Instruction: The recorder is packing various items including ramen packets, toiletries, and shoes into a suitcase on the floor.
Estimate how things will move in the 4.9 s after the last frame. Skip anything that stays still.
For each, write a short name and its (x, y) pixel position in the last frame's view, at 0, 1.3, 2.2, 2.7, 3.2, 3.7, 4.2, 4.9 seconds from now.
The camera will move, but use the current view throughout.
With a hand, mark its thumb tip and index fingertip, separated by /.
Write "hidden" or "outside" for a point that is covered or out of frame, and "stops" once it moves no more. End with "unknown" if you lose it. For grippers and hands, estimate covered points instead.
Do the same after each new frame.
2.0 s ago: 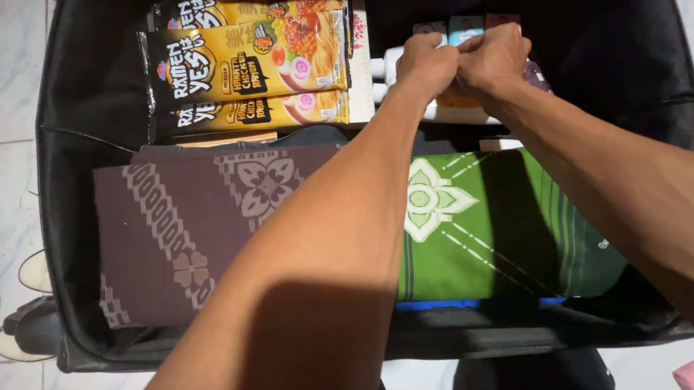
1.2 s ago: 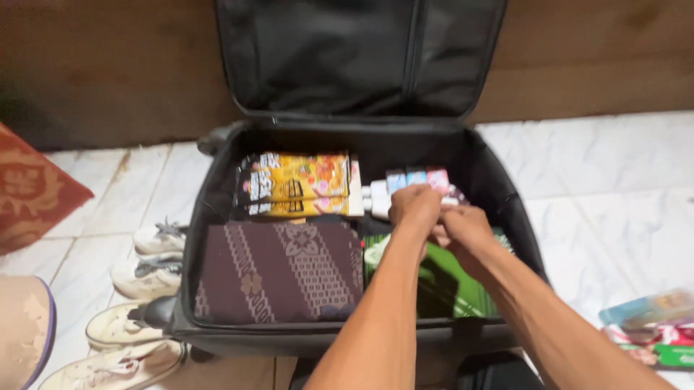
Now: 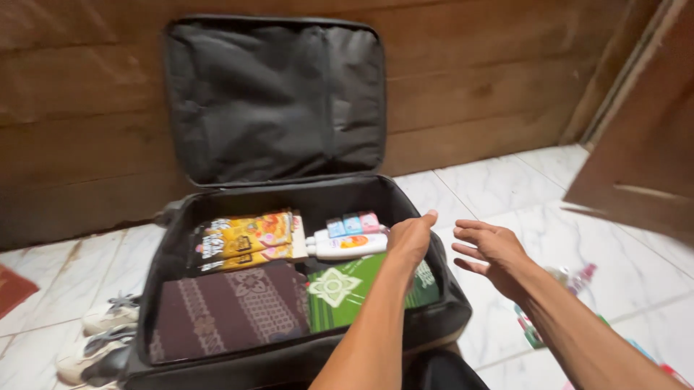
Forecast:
pink baby soap bar: hidden (586, 364) (497, 250) (433, 192) (386, 169) (350, 165) (335, 165) (316, 191)
left hand: (433, 212)/(427, 225) (513, 290)/(507, 306) (486, 244)/(478, 247) (424, 206)/(419, 200) (370, 178)/(374, 174) (330, 175)/(333, 170) (323, 178)/(328, 172) (314, 193)/(317, 195)
right hand: (460, 232)/(455, 226) (557, 367)/(595, 389) (497, 260)/(492, 259) (437, 199)/(430, 202) (393, 186)/(380, 176) (362, 172)/(348, 166) (341, 176)/(335, 164) (313, 212)/(312, 200)

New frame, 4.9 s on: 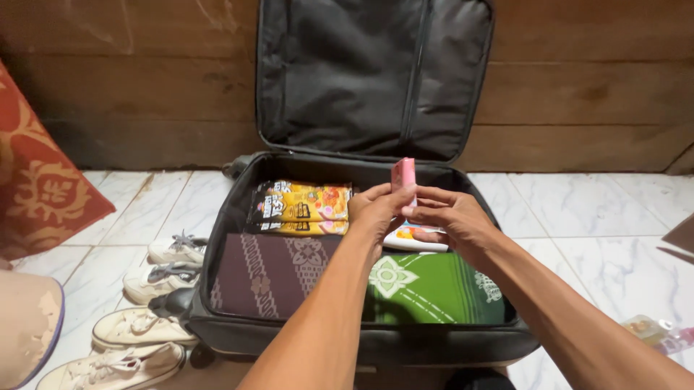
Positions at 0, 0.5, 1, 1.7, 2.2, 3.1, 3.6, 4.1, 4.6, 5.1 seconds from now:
pink baby soap bar: (403, 182) (384, 204) (380, 194) (375, 212) stops
left hand: (409, 187)/(407, 188) (374, 211)/(366, 205) (366, 209)/(365, 206) (364, 216)/(364, 214) (400, 239)/(399, 240) (483, 282)/(463, 274) (493, 285)/(474, 277) (559, 304)/(535, 293) (608, 333)/(585, 323) (664, 369)/(636, 356)
right hand: (409, 211)/(404, 194) (384, 218)/(379, 215) (377, 197)/(378, 198) (380, 208)/(391, 209) (399, 225)/(402, 222) (484, 276)/(477, 268) (517, 275)/(510, 267) (568, 300)/(561, 291) outside outside

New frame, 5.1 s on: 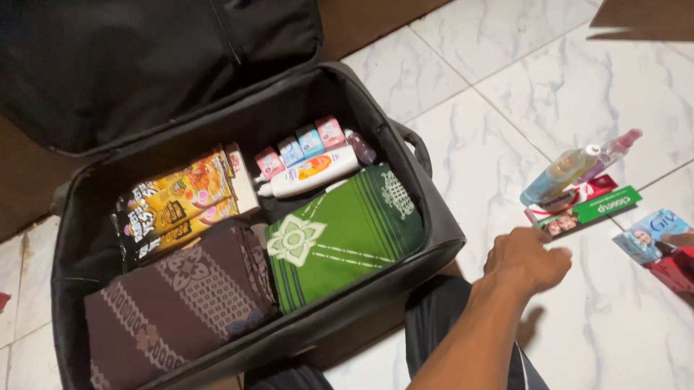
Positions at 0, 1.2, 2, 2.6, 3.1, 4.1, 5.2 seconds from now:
red Lifebuoy soap bar: (679, 266) (564, 274) (520, 222) (222, 213) (184, 278) (262, 145) (304, 117)
left hand: (568, 254)/(545, 237) (508, 237)/(507, 252) (529, 290)/(505, 247) (172, 226)/(212, 197) (112, 328)/(134, 284) (218, 168)/(217, 165) (254, 133)/(247, 141)
right hand: (630, 248)/(659, 228) (548, 275)/(587, 256) (509, 220)/(508, 218) (240, 275)/(253, 210) (199, 331)/(209, 284) (260, 152)/(264, 146) (304, 123)/(304, 118)

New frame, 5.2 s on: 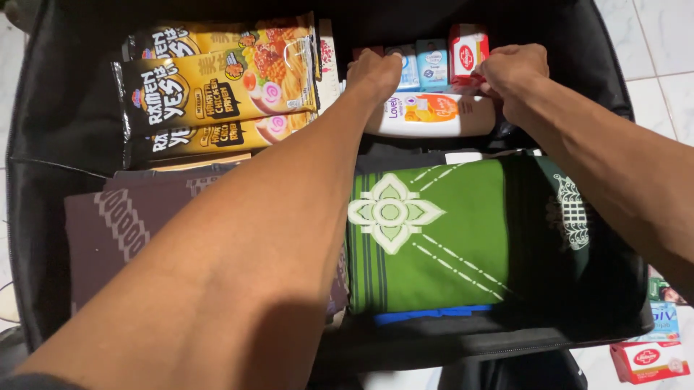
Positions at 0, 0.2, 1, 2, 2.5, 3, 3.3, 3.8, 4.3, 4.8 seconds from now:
red Lifebuoy soap bar: (647, 360) (647, 360) (647, 360) (647, 360) (647, 360) (672, 343) (670, 350) outside outside (508, 308)
left hand: (396, 53)/(371, 57) (399, 57)/(375, 59) (577, 336)/(528, 278) outside outside outside outside outside outside/(640, 340) outside/(485, 381)
right hand: (483, 70)/(483, 62) (495, 66)/(504, 52) (636, 328)/(624, 299) outside outside (689, 362)/outside (674, 372)/outside outside outside outside/(567, 344)

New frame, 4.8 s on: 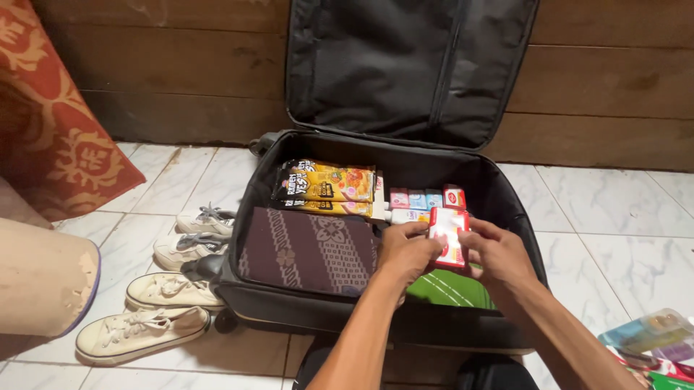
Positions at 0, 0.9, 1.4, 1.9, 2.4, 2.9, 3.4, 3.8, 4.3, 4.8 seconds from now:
red Lifebuoy soap bar: (449, 237) (435, 206) (444, 180) (432, 173) (436, 180) (437, 187) stops
left hand: (442, 241)/(433, 228) (424, 217)/(413, 203) (426, 221)/(419, 210) (420, 228)/(414, 220) (417, 227)/(411, 221) (416, 216)/(412, 208) (417, 232)/(411, 224) (433, 257)/(424, 247) (588, 273)/(574, 262) (625, 313)/(612, 307)
right hand: (463, 235)/(457, 221) (452, 229)/(448, 223) (451, 189)/(451, 190) (437, 178)/(437, 181) (441, 184)/(442, 185) (448, 183)/(450, 187) (452, 177)/(449, 178) (478, 201)/(474, 199) (591, 262)/(591, 256) (599, 350)/(643, 363)

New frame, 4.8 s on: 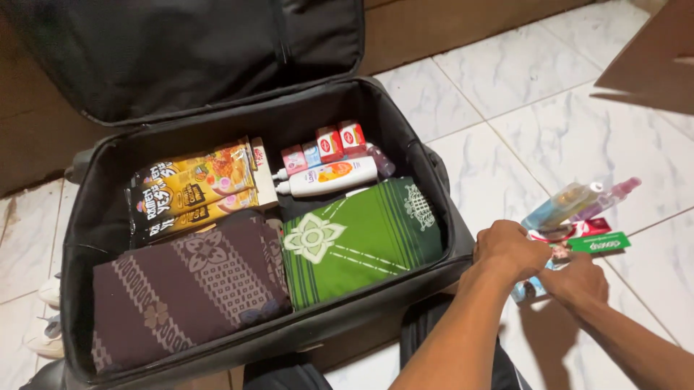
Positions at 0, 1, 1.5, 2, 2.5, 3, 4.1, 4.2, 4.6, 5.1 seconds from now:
blue Giv soap box: (529, 289) (550, 215) (359, 38) outside outside outside (176, 205) (150, 214) (67, 284) (161, 277)
left hand: (540, 253)/(527, 241) (532, 208)/(510, 190) outside outside outside outside (145, 223)/(142, 202) (114, 238)/(118, 218) (10, 315)/(15, 294) (116, 307)/(127, 288)
right hand: (528, 267)/(569, 261) (551, 215)/(580, 198) outside unknown

